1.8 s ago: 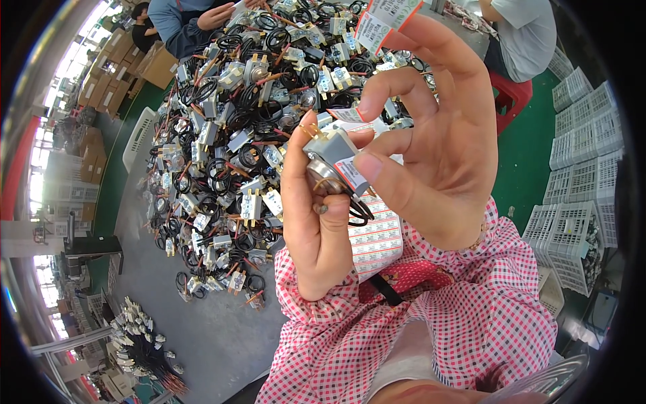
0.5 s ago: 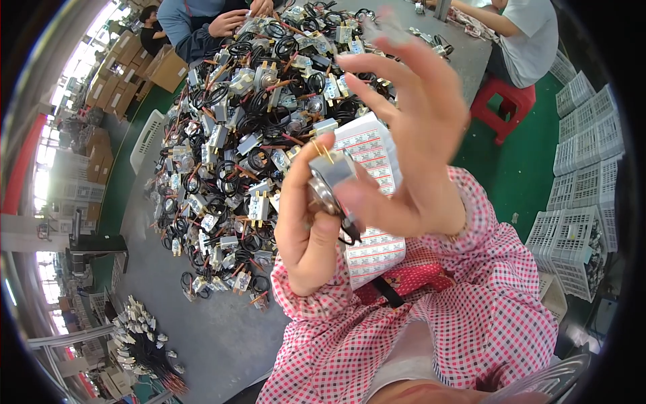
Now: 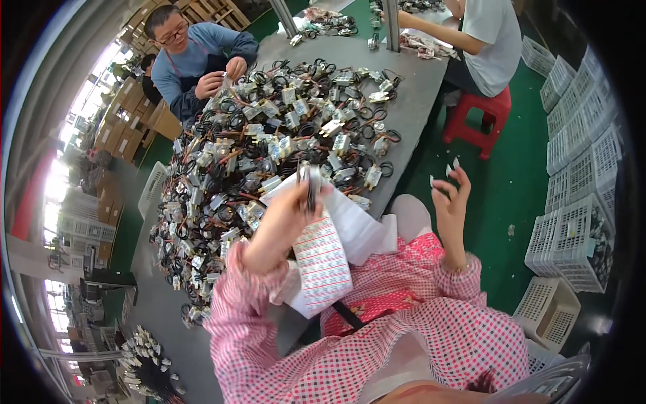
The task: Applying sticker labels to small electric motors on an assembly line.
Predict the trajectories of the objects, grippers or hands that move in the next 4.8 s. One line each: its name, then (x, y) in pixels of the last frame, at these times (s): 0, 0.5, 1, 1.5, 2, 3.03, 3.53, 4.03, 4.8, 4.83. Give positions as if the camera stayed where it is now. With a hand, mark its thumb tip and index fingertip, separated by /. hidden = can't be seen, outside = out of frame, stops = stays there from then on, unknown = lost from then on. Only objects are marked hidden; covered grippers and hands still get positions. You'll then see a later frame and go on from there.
small grey motor with coiled black lead: hidden hidden (252, 90) (268, 210) (259, 234) (259, 207) (260, 216) (258, 220) stops
red-edged white sticker label: (432, 181) (492, 214) (470, 188) (367, 171) (282, 216) (273, 205) (274, 222) (265, 231) stops
red-edged white sticker label: (448, 171) (507, 212) (485, 181) (379, 137) (263, 164) (275, 162) (281, 171) (274, 184) stops
red-edged white sticker label: (456, 163) (514, 207) (495, 175) (399, 115) (264, 131) (284, 137) (291, 142) (284, 151) stops
left hand: (301, 174)/(317, 174) (292, 83)/(279, 86) (252, 83)/(252, 75) (285, 225)/(252, 202) (269, 263)/(231, 210) (246, 224)/(244, 193) (250, 230)/(248, 205) (255, 232)/(244, 214) stops
right hand: (433, 192)/(454, 166) (495, 220)/(510, 209) (476, 195)/(493, 179) (386, 186)/(407, 122) (283, 216)/(284, 132) (254, 208)/(292, 142) (283, 222)/(318, 151) (270, 225)/(302, 149) stops

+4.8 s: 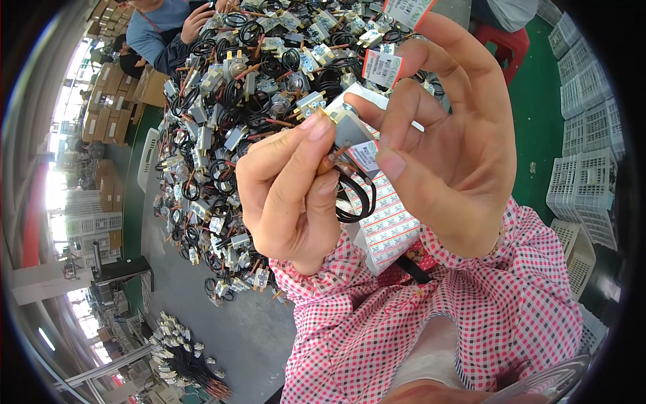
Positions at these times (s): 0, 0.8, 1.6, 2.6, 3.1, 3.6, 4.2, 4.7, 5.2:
small grey motor with coiled black lead: (351, 135) (348, 136) (347, 138) (371, 115) (348, 3) hidden hidden hidden hidden
small grey motor with coiled black lead: hidden hidden hidden hidden hidden hidden outside (386, 59) (386, 54)
red-edged white sticker label: (365, 156) (360, 155) (358, 158) (381, 120) hidden hidden hidden hidden hidden
red-edged white sticker label: (382, 68) (374, 70) (373, 71) (487, 113) (499, 120) (533, 192) (516, 120) (419, 49) (453, 78)
red-edged white sticker label: (408, 10) (392, 12) (389, 13) (419, 5) (509, 111) (541, 190) (523, 105) outside (481, 11)
right hand: (386, 142)/(421, 14) (381, 163)/(410, 22) (376, 151)/(408, 22) (394, 88)/(439, 16) (507, 132)/(509, 116) (540, 195)/(540, 191) (523, 123)/(522, 109) (456, 45)/(441, 11) (472, 36)/(471, 17)

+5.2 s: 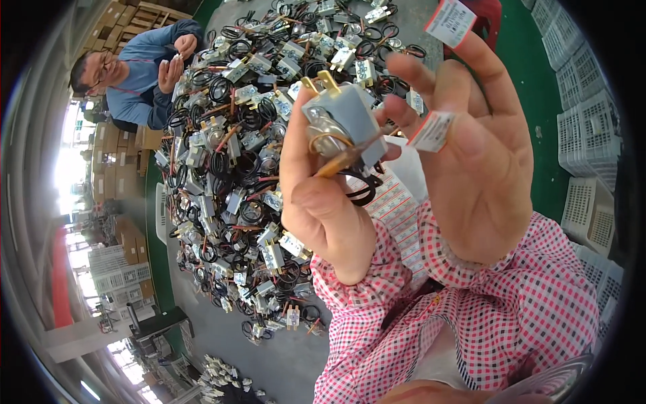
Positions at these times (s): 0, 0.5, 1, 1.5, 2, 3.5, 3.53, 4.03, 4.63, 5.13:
small grey motor with coiled black lead: (345, 123) (346, 146) (354, 149) (352, 149) (348, 151) hidden hidden hidden hidden hidden
small grey motor with coiled black lead: hidden hidden hidden hidden hidden hidden hidden hidden (331, 40) (382, 55)
small grey motor with coiled black lead: hidden hidden hidden hidden hidden hidden hidden hidden (301, 48) (327, 92)
red-edged white sticker label: (431, 131) (380, 170) (377, 173) (371, 171) (364, 171) hidden hidden hidden hidden hidden
red-edged white sticker label: (451, 22) (408, 40) (409, 42) (405, 47) (390, 54) (525, 54) (530, 63) (505, 103) (504, 113) (413, 14)
left hand: (296, 199)/(294, 92) (248, 201)/(322, 156) (269, 204)/(333, 154) (264, 204)/(325, 161) (265, 204)/(326, 167) (351, 108)/(368, 112) (349, 107)/(361, 108) (378, 78)/(367, 63) (298, 25)/(299, 29) (325, 60)/(331, 47)
right hand: (445, 84)/(440, 25) (413, 158)/(415, 38) (406, 162)/(419, 41) (400, 168)/(414, 40) (379, 172)/(400, 44) (525, 74)/(521, 56) (533, 84)/(530, 67) (498, 120)/(503, 105) (501, 128)/(502, 115) (412, 78)/(410, 23)

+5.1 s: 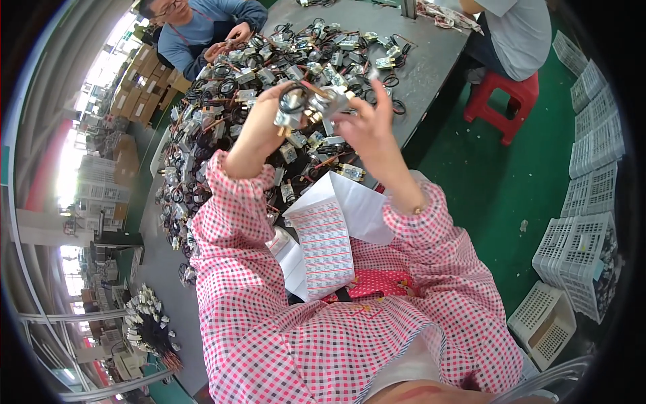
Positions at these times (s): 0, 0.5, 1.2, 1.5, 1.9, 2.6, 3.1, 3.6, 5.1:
small grey motor with coiled black lead: (329, 103) (462, 151) (431, 153) (347, 140) (317, 151) (288, 115) (331, 196) (312, 202) (313, 208)
small grey motor with coiled black lead: (288, 117) (317, 151) hidden hidden hidden hidden hidden hidden hidden
red-edged white sticker label: (372, 75) (466, 86) (481, 116) (407, 112) (374, 122) (393, 157) (346, 212) (322, 221) (315, 226)
left hand: (295, 93)/(305, 84) (314, 116)/(320, 122) (411, 179)/(414, 129) (360, 162)/(336, 128) (301, 147)/(332, 133) (273, 131)/(281, 137) (297, 201)/(332, 150) (276, 206)/(331, 157) (275, 211)/(329, 161)
right hand: (342, 127)/(371, 82) (476, 128)/(467, 92) (440, 159)/(476, 124) (394, 170)/(415, 120) (379, 164)/(383, 131) (394, 167)/(394, 171) (355, 223)/(355, 223) (331, 234)/(339, 234) (328, 238)/(337, 238)

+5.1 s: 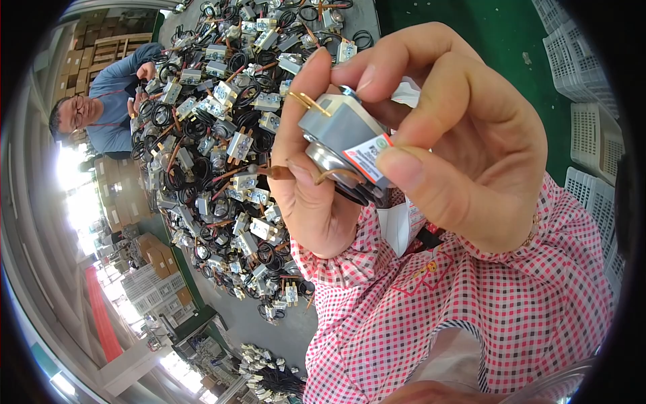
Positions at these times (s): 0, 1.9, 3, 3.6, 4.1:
small grey motor with coiled black lead: (345, 133) outside hidden hidden hidden
long sheet of red and white labels: (404, 220) (415, 152) (460, 153) (447, 178) (447, 179)
left hand: (285, 183)/(315, 71) outside (440, 123)/(410, 78) (423, 120)/(393, 86) (391, 118)/(366, 86)
right hand: (406, 163)/(423, 151) (462, 120)/(454, 102) (449, 97)/(447, 82) (423, 108)/(425, 90) (434, 116)/(442, 77)

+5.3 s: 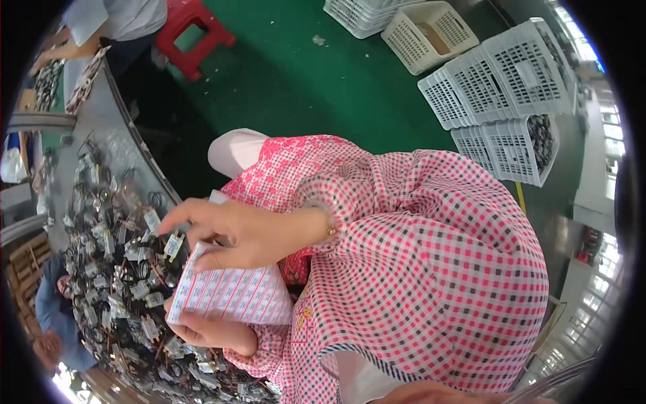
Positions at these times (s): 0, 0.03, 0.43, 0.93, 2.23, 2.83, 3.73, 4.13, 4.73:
long sheet of red and white labels: (232, 291) (234, 290) (234, 285) (236, 282) (235, 237) (221, 273) (229, 271) stops
red-edged white sticker label: hidden hidden hidden hidden hidden (186, 215) (201, 213) (210, 223) (199, 184)
left hand: (176, 312)/(183, 299) (176, 311)/(183, 298) (197, 297)/(197, 297) (200, 294)/(197, 295) (190, 229)/(194, 232) (198, 264)/(196, 264) stops
right hand: (204, 268)/(166, 228) (203, 268)/(165, 228) (210, 260)/(188, 243) (204, 255)/(173, 215) (231, 198)/(214, 177) (211, 219)/(186, 215) (222, 219)/(200, 215) (228, 224)/(211, 224) (224, 210)/(197, 194)

